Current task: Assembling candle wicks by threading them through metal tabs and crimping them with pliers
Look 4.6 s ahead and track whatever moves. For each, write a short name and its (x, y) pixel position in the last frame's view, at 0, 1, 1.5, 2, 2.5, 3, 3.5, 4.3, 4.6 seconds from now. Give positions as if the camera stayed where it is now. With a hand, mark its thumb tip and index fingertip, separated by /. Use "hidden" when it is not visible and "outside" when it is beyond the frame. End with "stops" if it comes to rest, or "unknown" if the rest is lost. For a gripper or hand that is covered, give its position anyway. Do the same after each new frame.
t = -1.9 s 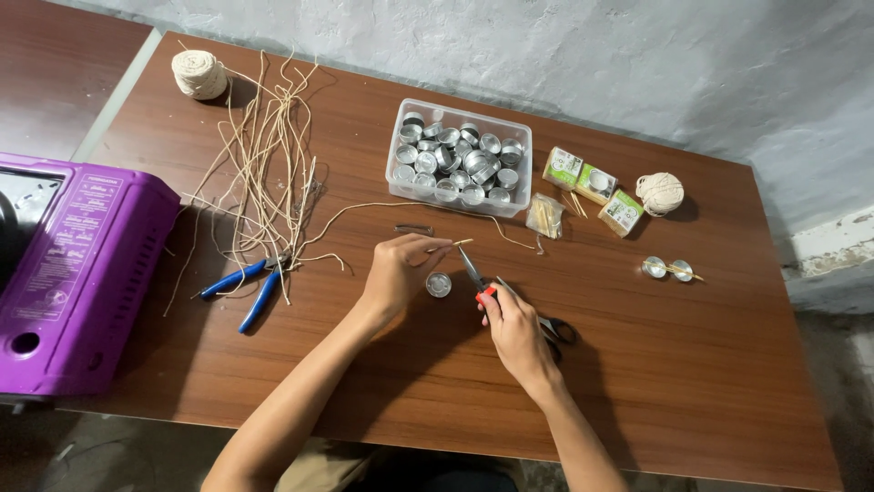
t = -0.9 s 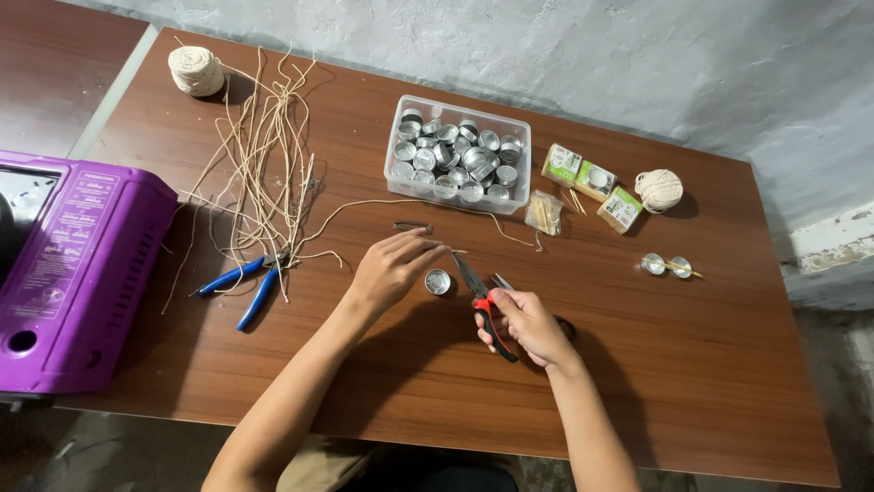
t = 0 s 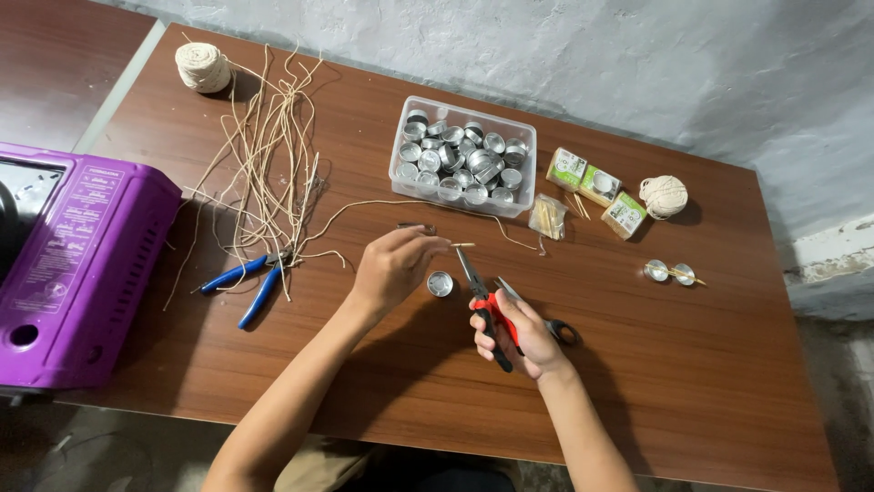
thin wooden wick-holder stick: (460, 245) (465, 239) (494, 280) (501, 289) (498, 286) (496, 285) (494, 287) stops
left hand: (437, 243)/(443, 241) (457, 250)/(456, 240) (483, 284)/(487, 277) (491, 295)/(492, 288) (488, 292)/(487, 288) stops
right hand: (497, 287)/(480, 307) (480, 311)/(489, 285) (495, 294)/(501, 272) (494, 294)/(496, 287) (495, 291)/(493, 288) (495, 291)/(492, 285) (495, 291)/(491, 283) (492, 295)/(490, 287) (498, 290)/(491, 287)

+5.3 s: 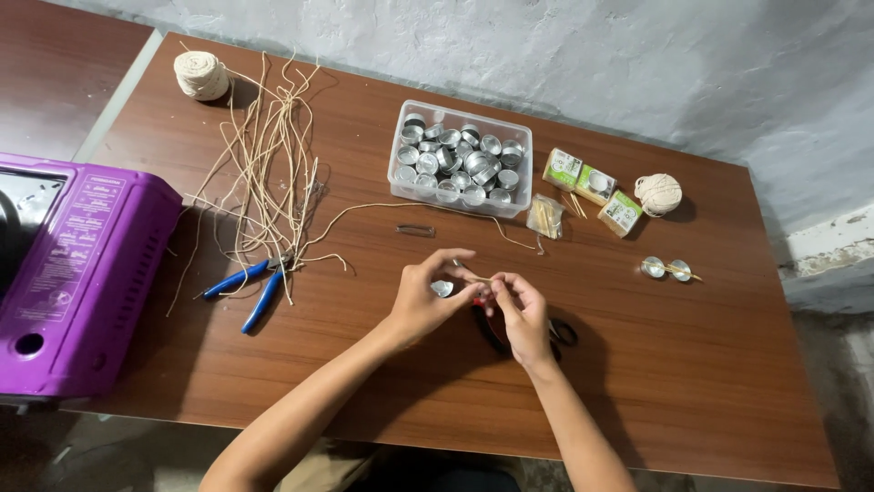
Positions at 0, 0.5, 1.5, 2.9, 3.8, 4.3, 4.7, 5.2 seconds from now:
red and black needle-nose pliers: (479, 302) (481, 297) (479, 303) (313, 323) (315, 315) stops
black-handled scissors: (557, 331) (557, 331) (557, 331) (557, 331) (557, 331) (544, 324) (557, 325) (547, 290)
thin wooden wick-holder stick: (481, 279) (457, 246) (411, 250) (402, 295) (428, 323) (407, 324) stops
left hand: (483, 289)/(477, 254) (460, 257)/(461, 244) (406, 267)/(406, 254) (310, 333)/(308, 336) (415, 312)/(414, 306) (425, 287)/(415, 273) (497, 239)/(506, 224) (499, 232)/(492, 233)
right hand: (497, 281)/(488, 282) (482, 298)/(489, 282) (464, 324)/(489, 300) (444, 307)/(403, 294) (426, 323)/(423, 312) (554, 345)/(557, 321) (552, 350)/(550, 336) (533, 309)/(519, 301)

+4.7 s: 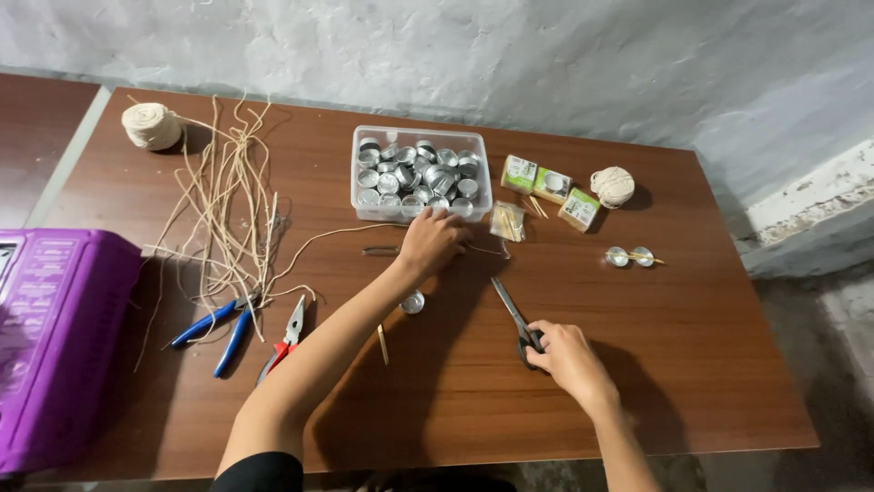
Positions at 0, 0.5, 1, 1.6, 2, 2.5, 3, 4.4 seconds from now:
black-handled scissors: (522, 327) (505, 298) (486, 285) (479, 276) (480, 275) (481, 274) (478, 278) (479, 281)
left hand: (464, 249)/(470, 234) (462, 243)/(456, 244) (457, 248)/(454, 246) stops
right hand: (528, 351)/(525, 338) (503, 313)/(491, 308) (478, 305)/(473, 294) (472, 284)/(465, 290) (476, 284)/(470, 294) (475, 282)/(468, 292) (472, 287)/(470, 300) (471, 290)/(467, 302)

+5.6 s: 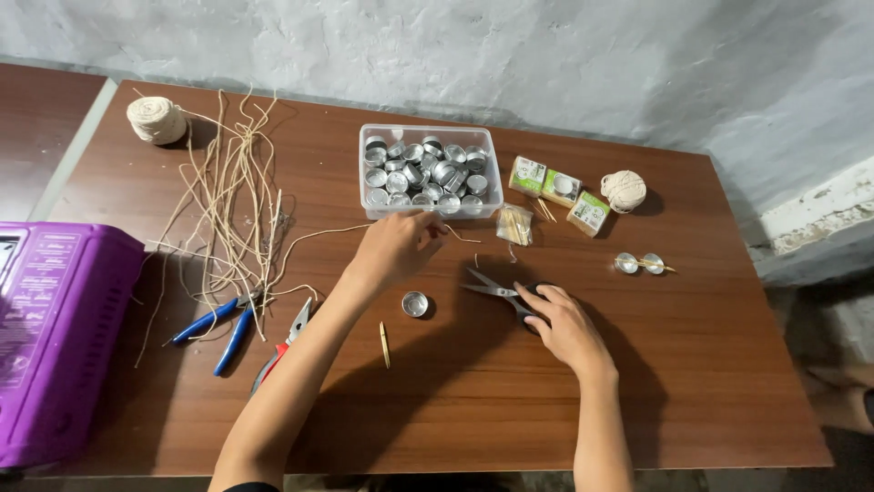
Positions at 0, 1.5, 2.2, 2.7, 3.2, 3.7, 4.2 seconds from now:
black-handled scissors: (511, 294) (467, 268) stops
thin wooden wick-holder stick: (384, 344) (445, 262) (447, 277) (456, 279) (462, 282) (459, 282) (456, 277)
short piece of wick: (475, 260) (463, 275) (454, 284) hidden hidden hidden hidden
left hand: (440, 244)/(438, 234) (432, 254)/(431, 253) (440, 268)/(438, 268) (447, 273)/(446, 277) (451, 278)/(452, 282) (455, 284)/(455, 287) (457, 282)/(455, 278)
right hand: (528, 320)/(516, 290) (473, 271)/(471, 266) (454, 287)/(456, 281) (463, 284)/(462, 285) (469, 283)/(469, 283) (465, 285)/(464, 283) (465, 277)/(463, 277)

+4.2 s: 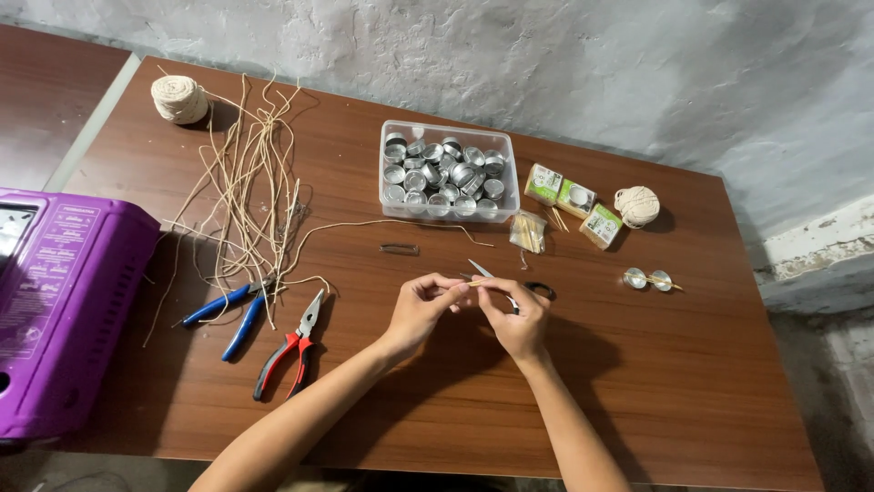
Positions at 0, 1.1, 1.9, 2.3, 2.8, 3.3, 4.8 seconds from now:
left hand: (469, 287)/(467, 284) (469, 286)/(463, 285) (470, 291)/(467, 286) (470, 294)/(467, 287) (467, 291)/(466, 287) (470, 292)/(470, 288) (447, 278)/(442, 279)

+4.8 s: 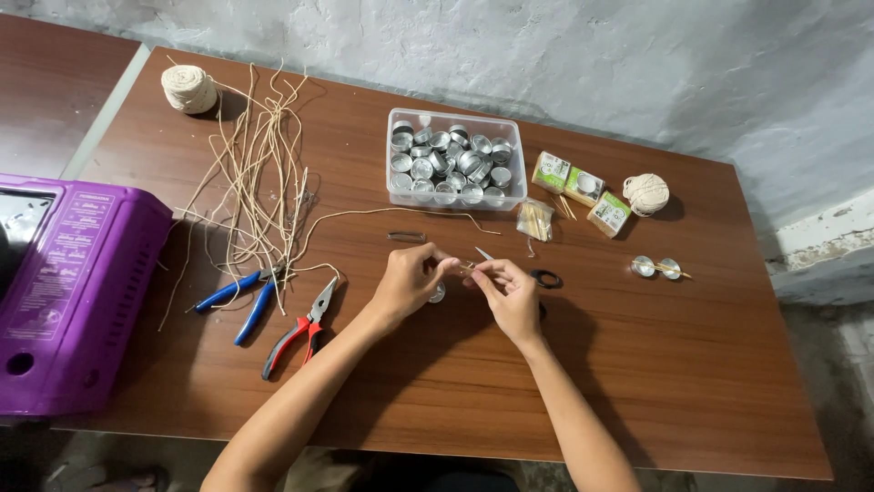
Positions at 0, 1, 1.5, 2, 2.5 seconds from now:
thin wooden wick-holder stick: (463, 267) (457, 274) (439, 283) (435, 290) (436, 290)
short piece of wick: (466, 272) (458, 281) (445, 287) (432, 293) (433, 293)
left hand: (453, 263)/(448, 265) (456, 280)/(452, 270) (423, 286)/(421, 284) (415, 288)/(412, 280) (418, 289)/(412, 288)
right hand: (471, 273)/(472, 267) (461, 279)/(461, 273) (447, 285)/(444, 283) (446, 291)/(443, 291) (446, 294)/(446, 288)

